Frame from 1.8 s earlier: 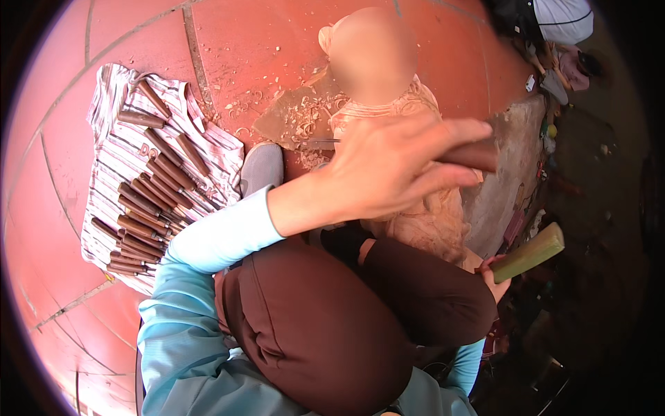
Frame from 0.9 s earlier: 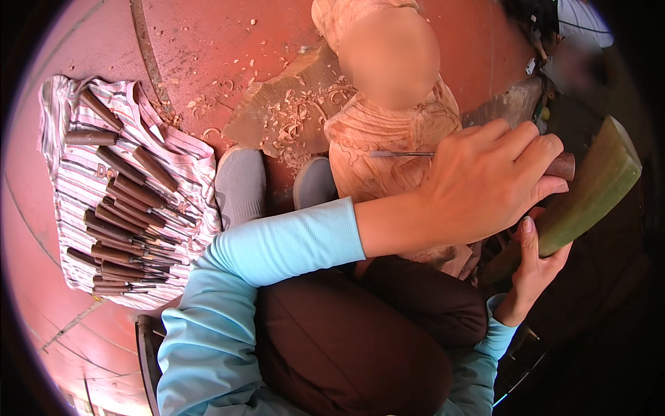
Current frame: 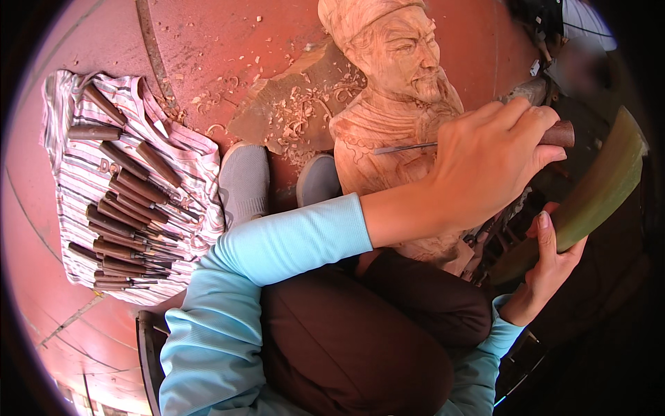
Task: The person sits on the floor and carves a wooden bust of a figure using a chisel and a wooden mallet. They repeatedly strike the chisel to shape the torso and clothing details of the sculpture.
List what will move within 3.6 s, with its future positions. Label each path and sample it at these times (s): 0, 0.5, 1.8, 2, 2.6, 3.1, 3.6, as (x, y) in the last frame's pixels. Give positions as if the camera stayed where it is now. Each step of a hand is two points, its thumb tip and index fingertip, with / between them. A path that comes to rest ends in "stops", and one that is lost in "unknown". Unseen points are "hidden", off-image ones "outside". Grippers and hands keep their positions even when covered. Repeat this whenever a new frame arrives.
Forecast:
thin chisel with brown wooden handle: (473, 140) (471, 144) (468, 176) (467, 177) (457, 201) (441, 224) (437, 226)
curved green wooden mallet: (585, 204) (576, 185) (578, 233) (580, 238) (555, 245) (537, 311) (545, 324)
left hand: (551, 164)/(544, 125) (553, 162)/(544, 124) (528, 219)/(544, 185) (527, 222)/(541, 186) (503, 262)/(526, 226) (471, 298)/(503, 260) (467, 310)/(497, 263)
right hand: (543, 212)/(560, 202) (537, 210)/(562, 188) (534, 233)/(554, 226) (529, 232)/(545, 226) (515, 240)/(531, 232) (520, 241)/(531, 245) (524, 252)/(537, 255)

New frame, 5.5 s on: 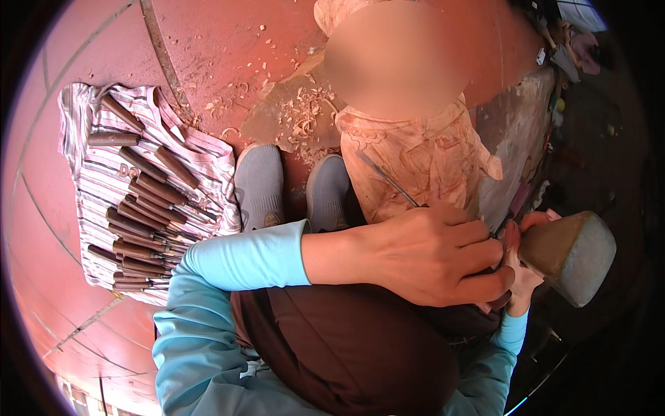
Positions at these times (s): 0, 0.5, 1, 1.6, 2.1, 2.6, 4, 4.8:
thin chisel with brown wooden handle: (436, 223) (445, 198) (449, 199) (458, 174) (451, 187) (450, 185) (416, 211) (394, 219)
curved green wooden mallet: (561, 254) (574, 263) (577, 249) (563, 223) (564, 235) (581, 271) (536, 314) (490, 314)
left hand: (474, 281)/(500, 262) (493, 253)/(514, 229) (497, 241)/(522, 238) (505, 214)/(532, 191) (503, 223)/(535, 214) (502, 221)/(534, 201) (473, 274)/(478, 259) (443, 293)/(440, 269)
right hand: (511, 223)/(530, 218) (520, 225)/(530, 230) (525, 228)/(538, 223) (537, 220)/(558, 206) (529, 223)/(560, 207) (537, 221)/(572, 209) (529, 230)/(565, 259) (526, 232)/(547, 269)

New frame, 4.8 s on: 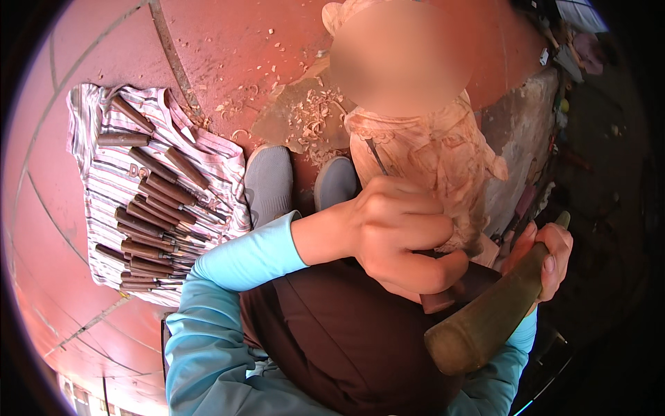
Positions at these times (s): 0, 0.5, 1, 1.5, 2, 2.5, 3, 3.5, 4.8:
thin chisel with brown wooden handle: (402, 215) (339, 195) (446, 200) (427, 207) (343, 230) (283, 205) (440, 202) (435, 194) (420, 209)
curved green wooden mallet: (497, 309) (513, 304) (566, 280) (550, 309) (450, 342) (421, 339) (531, 315) (547, 324) (519, 326)
left hand: (451, 287)/(448, 263) (372, 208)/(366, 190) (494, 260)/(511, 229) (487, 272)/(495, 245) (369, 270)/(353, 258) (304, 257)/(299, 241) (488, 255)/(513, 252) (493, 249)/(510, 233) (471, 267)/(486, 263)
right hand: (531, 228)/(552, 262) (527, 224)/(553, 237) (528, 221)/(542, 217) (530, 233)/(555, 232) (496, 281)/(434, 328) (478, 279)/(399, 336) (531, 244)/(545, 252) (530, 240)/(575, 249) (532, 243)/(566, 278)

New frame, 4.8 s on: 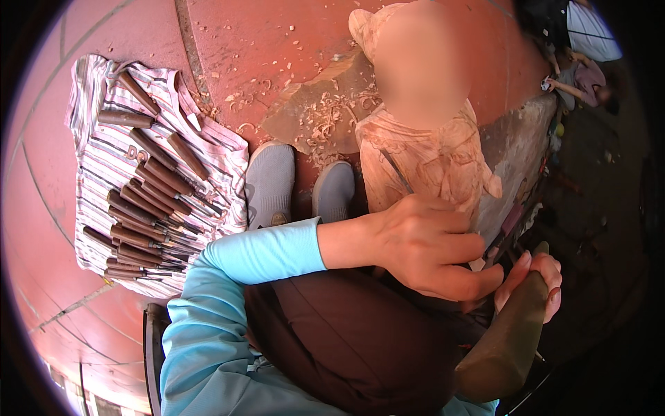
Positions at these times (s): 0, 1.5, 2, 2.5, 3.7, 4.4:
thin chisel with brown wooden handle: (429, 218) (451, 206) (460, 180) (463, 157) (460, 171) (446, 193)
curved green wooden mallet: (511, 333) (546, 302) (580, 247) (565, 199) (562, 218) (544, 273)
left hand: (473, 275)/(488, 272) (505, 262)/(525, 250) (507, 212)/(536, 190) (519, 186)/(539, 160) (505, 207)/(533, 179) (499, 250)/(519, 225)
right hand: (525, 258)/(557, 289) (529, 246)/(546, 238) (535, 218)/(558, 204) (533, 213)/(548, 205) (530, 222)/(540, 218) (539, 247)/(543, 241)

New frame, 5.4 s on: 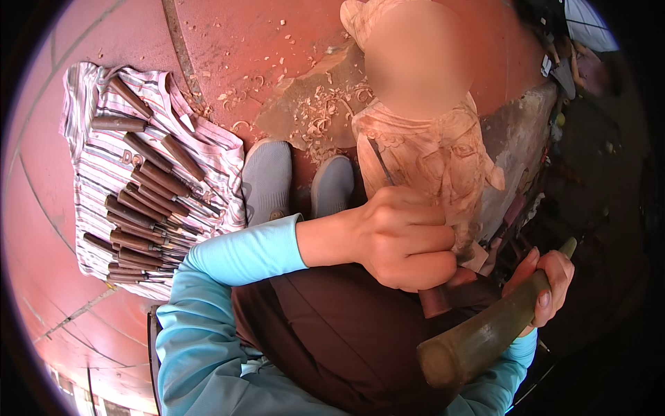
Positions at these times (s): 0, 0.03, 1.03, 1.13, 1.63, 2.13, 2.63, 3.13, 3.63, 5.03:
thin chisel with brown wooden handle: (403, 219) (401, 220) (371, 228) (371, 228) (344, 221) (332, 213) (328, 201) (310, 188) (404, 228) (372, 235)
curved green wooden mallet: (496, 327) (495, 331) (466, 329) (466, 332) (450, 325) (445, 330) (449, 316) (524, 242) (551, 240) (468, 357)
left hand: (460, 269)/(430, 257) (457, 268)/(426, 258) (409, 277)/(379, 269) (410, 276)/(380, 268) (368, 269)/(327, 257) (344, 267)/(316, 249) (328, 263)/(309, 241) (356, 198)/(339, 183) (442, 287)/(427, 274) (403, 274)/(374, 267)
right hand: (531, 253)/(536, 286) (530, 254)/(533, 288) (510, 267)/(474, 311) (509, 267)/(475, 314) (497, 265)/(462, 300) (480, 279)/(454, 308) (487, 271)/(472, 283) (510, 240)/(533, 225) (514, 231)/(544, 212) (523, 297)/(478, 344)

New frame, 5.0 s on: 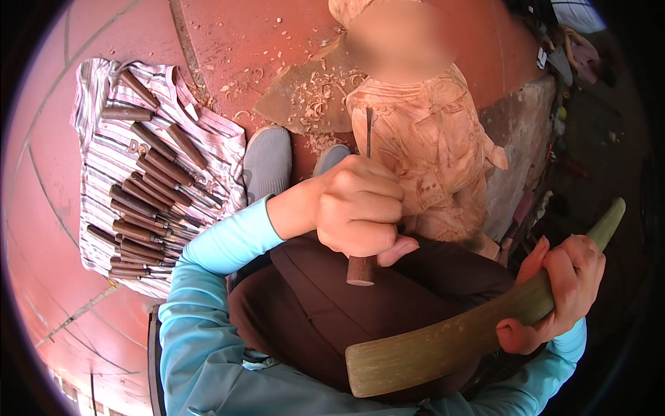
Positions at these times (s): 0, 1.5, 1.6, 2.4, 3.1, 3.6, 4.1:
thin chisel with brown wooden handle: (366, 193) (333, 180) (342, 180) (456, 121) (443, 86) (402, 44) (429, 161)
curved green wooden mallet: (488, 326) (462, 283) (463, 288) (604, 157) (602, 121) (557, 61) (584, 241)
left hand: (403, 234)/(371, 229) (362, 223)/(337, 215) (369, 220)/(346, 211) (536, 179)/(533, 120) (529, 115)/(507, 48) (475, 32)/outside (470, 245)/(475, 223)
right hand: (539, 252)/(498, 301) (486, 262)/(496, 241) (492, 260)/(477, 262) (559, 181)/(570, 173) (568, 153)/(581, 126) (567, 105)/(577, 59) (543, 203)/(550, 201)

